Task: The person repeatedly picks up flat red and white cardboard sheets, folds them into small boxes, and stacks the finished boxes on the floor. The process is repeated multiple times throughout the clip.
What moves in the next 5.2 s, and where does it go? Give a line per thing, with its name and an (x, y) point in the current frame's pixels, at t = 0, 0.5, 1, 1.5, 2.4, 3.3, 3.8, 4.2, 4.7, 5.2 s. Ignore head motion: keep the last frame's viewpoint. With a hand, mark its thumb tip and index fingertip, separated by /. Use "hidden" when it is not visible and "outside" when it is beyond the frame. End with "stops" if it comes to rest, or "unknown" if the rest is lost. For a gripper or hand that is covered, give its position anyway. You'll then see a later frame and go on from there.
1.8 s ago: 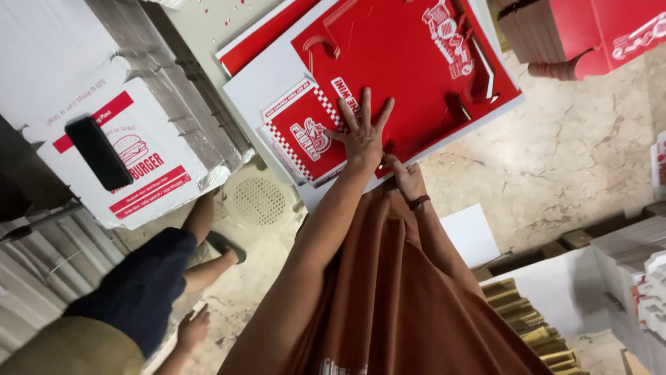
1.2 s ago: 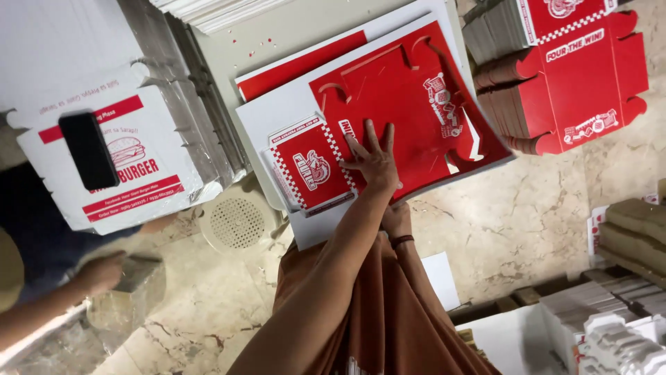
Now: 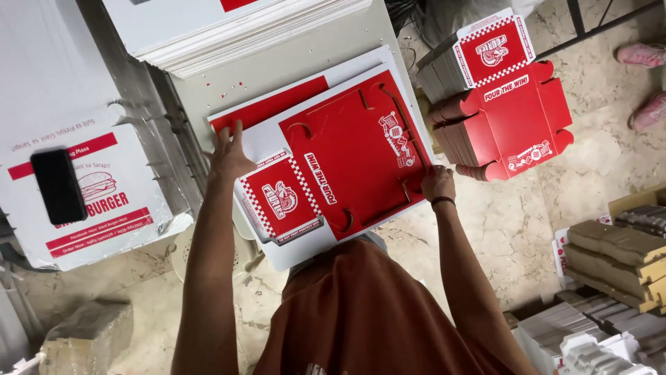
bunch of red box blanks: (335, 167) (335, 167) (335, 161) (331, 161) (349, 166) stops
bunch of red and white cardboard offcut frames: (331, 165) (327, 163) (330, 161) (330, 165) (284, 149) (314, 151) outside outside outside outside
left hand: (256, 165)/(239, 124) (265, 171)/(211, 133) (265, 219)/(249, 224) (252, 229)/(244, 230) (9, 184)/(20, 186) (129, 166)/(136, 172) outside (181, 56)/outside (188, 61)/(177, 15) outside
right hand: (427, 174)/(433, 169) (417, 177)/(432, 168) (404, 134)/(419, 138) (400, 133)/(410, 135) (491, 5)/(490, 25) (472, 12)/(480, 19) outside outside (354, 0)/outside outside

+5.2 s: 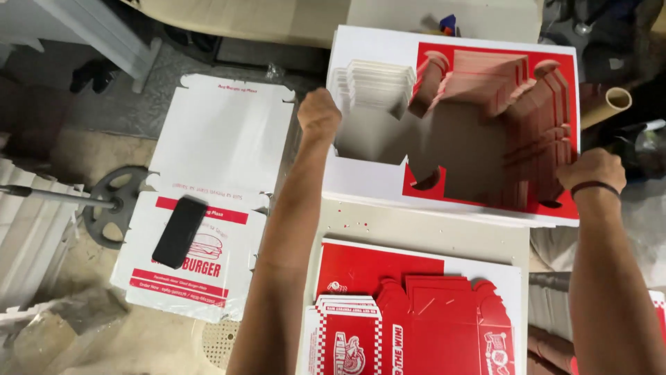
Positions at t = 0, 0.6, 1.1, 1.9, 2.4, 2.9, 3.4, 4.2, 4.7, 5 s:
bunch of red box blanks: (421, 339) (421, 339) (421, 339) (411, 356) outside outside (409, 340) outside outside outside
bunch of red and white cardboard offcut frames: (450, 127) (446, 126) (438, 132) stops
left hand: (327, 119)/(328, 112) (373, 61)/(342, 38) (339, 69)/(336, 26) (328, 353)/(303, 328) outside/(325, 361) (324, 360)/(314, 323) (310, 303)/(313, 294) outside (614, 311)/(599, 271) (584, 298)/(578, 273)
right hand: (567, 169)/(578, 172) (566, 169)/(577, 179) (564, 153)/(573, 156) (484, 364)/(514, 361) outside outside outside outside outside outside

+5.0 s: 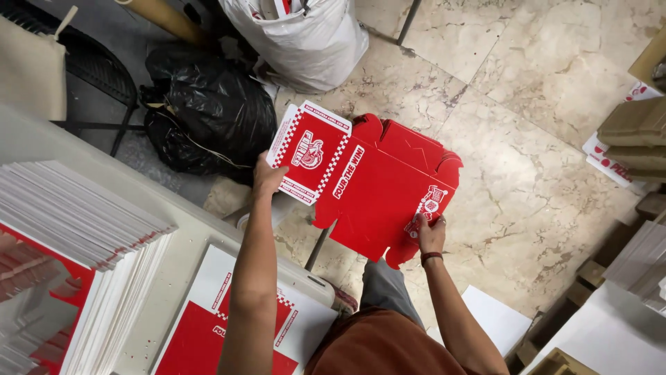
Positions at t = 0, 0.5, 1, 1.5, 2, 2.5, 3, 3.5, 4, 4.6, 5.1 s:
bunch of red box blanks: (213, 339) (213, 339) (213, 339) (247, 331) (259, 305) (253, 313) (239, 327) (248, 320) (244, 342) (261, 339) (264, 342)
bunch of red and white cardboard offcut frames: (213, 339) (213, 339) (213, 339) (247, 331) (259, 305) (253, 313) (239, 327) (248, 320) (244, 342) (261, 339) (264, 342)
left hand: (287, 166)/(270, 153) (316, 219)/(320, 232) (368, 225)/(347, 231) outside outside outside outside outside outside outside (316, 325)/(274, 299)
right hand: (418, 211)/(436, 211) (408, 134)/(430, 121) (388, 126)/(411, 122) (314, 273)/(319, 267) (313, 276)/(330, 257) (307, 280)/(329, 264) (301, 315)/(321, 293) (302, 328)/(317, 301) (313, 360)/(327, 342) (333, 329)/(344, 318) (328, 332)/(343, 316)

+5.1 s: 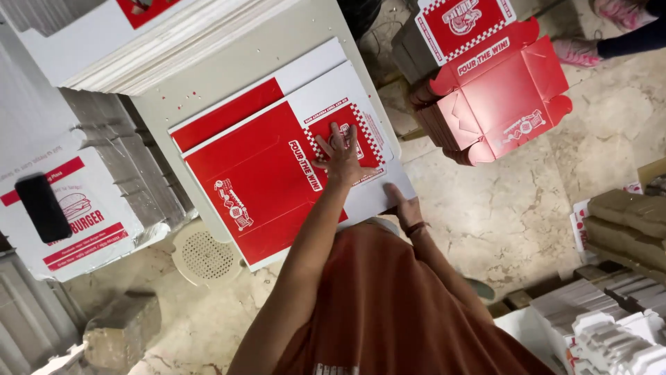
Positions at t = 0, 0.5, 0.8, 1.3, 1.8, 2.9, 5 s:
bunch of red box blanks: (299, 169) (296, 167) (297, 168) (295, 162) (302, 150) (310, 140) (294, 166)
bunch of red and white cardboard offcut frames: (299, 169) (296, 167) (296, 167) (292, 157) (303, 150) (311, 139) (282, 160)
left hand: (374, 171)/(351, 127) (343, 175)/(357, 127) (343, 173)/(359, 125) (348, 167)/(356, 117) (331, 191)/(357, 153) (287, 232)/(291, 188) (350, 242)/(369, 253)
right hand: (386, 181)/(392, 183) (382, 119)/(384, 139) (351, 86)/(359, 99) (306, 109)/(324, 109) (394, 182)/(387, 180) (323, 209)/(322, 222) unknown

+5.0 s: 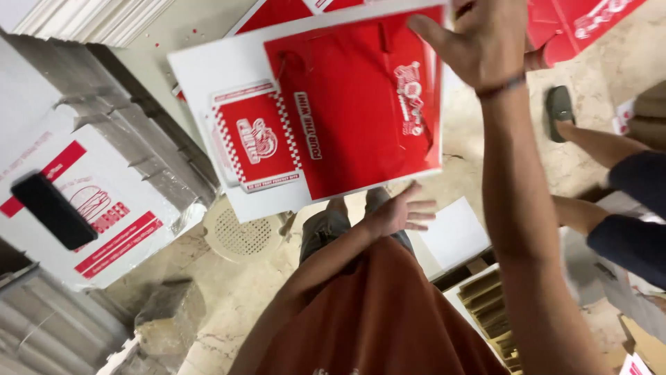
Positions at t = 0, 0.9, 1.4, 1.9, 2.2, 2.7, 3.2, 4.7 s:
bunch of red box blanks: (328, 115) (346, 84) (351, 79) (347, 82) (348, 88) (340, 97) (335, 93) (335, 93)
bunch of red and white cardboard offcut frames: (312, 109) (316, 92) (331, 85) (335, 86) (330, 93) (332, 98) (332, 85) (298, 100)
left hand: (416, 187)/(433, 196) (424, 126)/(414, 64) (404, 98)/(398, 57) (398, 119)/(395, 60) (363, 151)/(366, 96) (351, 148)/(357, 105) (280, 204)/(262, 196) (132, 204)/(148, 197)

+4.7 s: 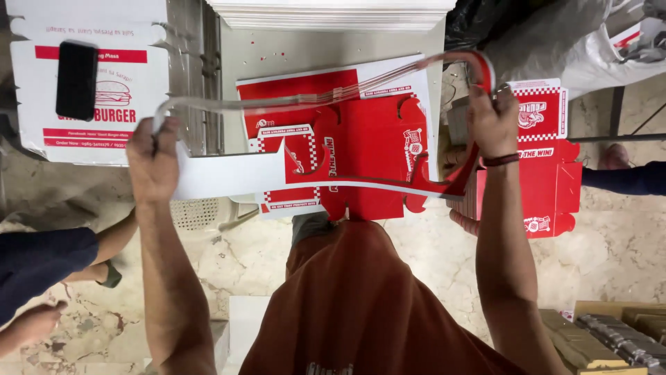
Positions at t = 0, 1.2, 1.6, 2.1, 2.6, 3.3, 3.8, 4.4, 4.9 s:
bunch of red box blanks: (349, 156) (349, 156) (349, 156) (349, 156) (349, 156) (333, 165) (338, 139) (330, 115) (490, 207)
bunch of red and white cardboard offcut frames: (323, 146) outside outside outside outside stops
left hand: (166, 125)/(178, 129) outside (239, 9)/outside (226, 2)/outside (230, 4)/outside (251, 173)/(239, 158) (222, 159)/(213, 149) (236, 119)/(228, 113) (437, 124)/(438, 112)
right hand: (472, 92)/(476, 105) outside outside (398, 10)/(402, 1) (397, 8)/outside (405, 147)/(423, 140) (461, 147)/(472, 146) (431, 131)/(436, 131) (531, 269)/(525, 277)

